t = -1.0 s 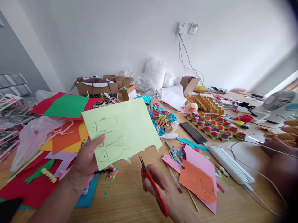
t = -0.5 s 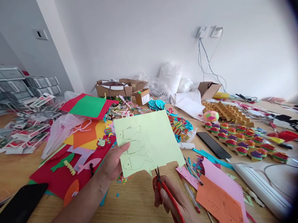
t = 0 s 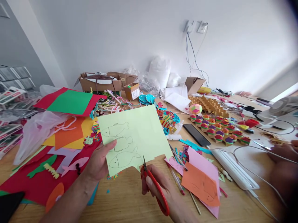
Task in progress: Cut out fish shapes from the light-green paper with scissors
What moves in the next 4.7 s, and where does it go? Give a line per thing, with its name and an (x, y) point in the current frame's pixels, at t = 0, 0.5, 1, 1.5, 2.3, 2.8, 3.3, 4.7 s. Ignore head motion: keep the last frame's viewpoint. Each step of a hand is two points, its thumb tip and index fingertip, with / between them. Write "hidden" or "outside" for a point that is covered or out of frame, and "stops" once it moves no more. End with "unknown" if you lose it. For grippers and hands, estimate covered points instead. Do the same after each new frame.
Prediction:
red-handled scissors: (152, 181) (151, 182) (149, 184) (150, 185) (149, 183) (159, 200) (154, 184) (149, 179)
light-green paper with fish drawings: (131, 139) (126, 138) (121, 140) (123, 143) (130, 146) (126, 141) (127, 143) (129, 148)
left hand: (118, 140)/(122, 131) (115, 139)/(118, 129) (115, 143)/(112, 129) (115, 145)/(115, 135) (120, 148)/(123, 140) (121, 148)/(118, 133) (121, 151)/(117, 132) (124, 154)/(123, 138)
right hand: (142, 173)/(145, 184) (142, 172)/(145, 182) (139, 176)/(146, 187) (140, 177)/(144, 185) (142, 176)/(146, 188) (150, 194)/(155, 208) (148, 177)/(149, 190) (143, 173)/(141, 188)

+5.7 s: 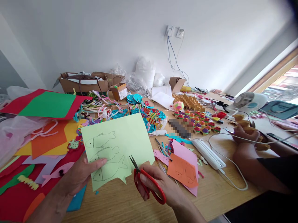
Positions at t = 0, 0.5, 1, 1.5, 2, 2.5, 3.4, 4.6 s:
red-handled scissors: (143, 175) (138, 176) (137, 176) (137, 176) (135, 177) (137, 176) (133, 177) (137, 179)
light-green paper with fish drawings: (115, 149) (115, 154) (114, 154) (113, 156) (113, 157) (113, 161) (111, 163) (114, 167)
left hand: (111, 156)/(110, 141) (111, 158)/(114, 149) (109, 160)/(113, 148) (113, 162)/(116, 146) (113, 163)/(114, 146) (115, 169)/(118, 154) (112, 161)/(114, 150) (115, 167)/(115, 153)
right hand: (139, 173)/(140, 187) (132, 173)/(136, 189) (131, 177)/(132, 188) (126, 170)/(127, 181) (128, 173)/(131, 182) (126, 170)/(127, 179) (126, 170)/(129, 180) (129, 171)/(126, 185)

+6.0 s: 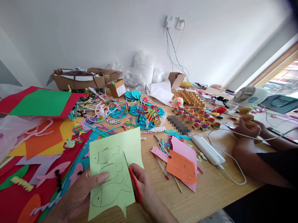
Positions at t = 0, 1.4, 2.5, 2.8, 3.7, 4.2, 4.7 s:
red-handled scissors: (132, 176) (135, 176) (157, 174) (153, 150) (148, 145) (155, 148) (143, 181)
light-green paper with fish drawings: (112, 172) (115, 183) (106, 177) (108, 181) (114, 141) (112, 142) (114, 139)
left hand: (112, 172)/(115, 157) (116, 181)/(120, 168) (104, 181)/(109, 162) (109, 179)/(114, 163) (101, 155)/(110, 142) (122, 145)/(121, 137) (126, 140)/(123, 133)
right hand: (122, 170)/(127, 179) (124, 168)/(129, 179) (150, 176)/(152, 174) (143, 151)/(147, 146) (139, 152)/(143, 145) (146, 148)/(150, 148) (133, 177)/(141, 190)

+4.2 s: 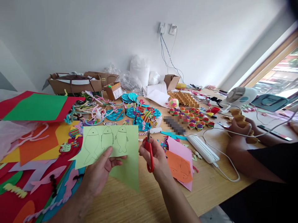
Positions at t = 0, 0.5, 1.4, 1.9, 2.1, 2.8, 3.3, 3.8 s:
red-handled scissors: (150, 149) (138, 182) (139, 176) (138, 180) (138, 178) (140, 174) (140, 172) (143, 172)
light-green paper with fish drawings: (107, 144) (109, 140) (114, 141) (114, 140) (114, 140) (116, 141) (116, 143) (118, 145)
left hand: (117, 146)/(117, 139) (121, 142)/(118, 135) (124, 142)/(120, 134) (125, 141)/(123, 134) (125, 142)/(122, 133) (127, 144)/(122, 133) (128, 145)/(122, 134) (131, 149)/(121, 134)
right hand: (141, 149)/(145, 149) (128, 178)/(137, 190) (133, 173)/(132, 186) (132, 178)/(132, 187) (131, 176)/(134, 186) (134, 168)/(134, 182) (134, 167)/(137, 181) (138, 164)/(135, 178)

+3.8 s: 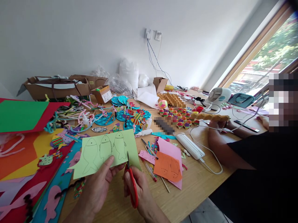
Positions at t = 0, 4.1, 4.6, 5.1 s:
red-handled scissors: (132, 177) (133, 180) (149, 162) (140, 141)
light-green paper with fish drawings: (105, 152) hidden hidden (121, 193)
right hand: (127, 170)/(125, 185) (126, 173)/(128, 187) (141, 163)/(145, 166) (138, 141)/(139, 137)

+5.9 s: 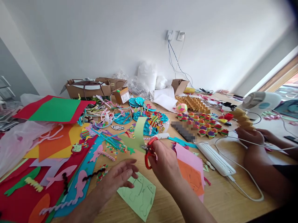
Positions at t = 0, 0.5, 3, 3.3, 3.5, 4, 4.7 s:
red-handled scissors: (149, 151) (121, 187) (154, 180) (153, 181) (152, 181) (150, 182) (144, 171)
light-green paper with fish drawings: (139, 195) (139, 195) (139, 195) (139, 195) (139, 195) (150, 194) (161, 197)
blank light-green paper offcut: (137, 138) (119, 155) (55, 141) stops
left hand: (133, 167)/(136, 162) (116, 161)/(124, 151) unknown
right hand: (152, 148)/(147, 154) (126, 177)/(126, 186) (159, 187)/(154, 183) (156, 185)/(153, 184) (157, 186)/(154, 185) (153, 186)/(151, 185) (146, 176)/(147, 176)

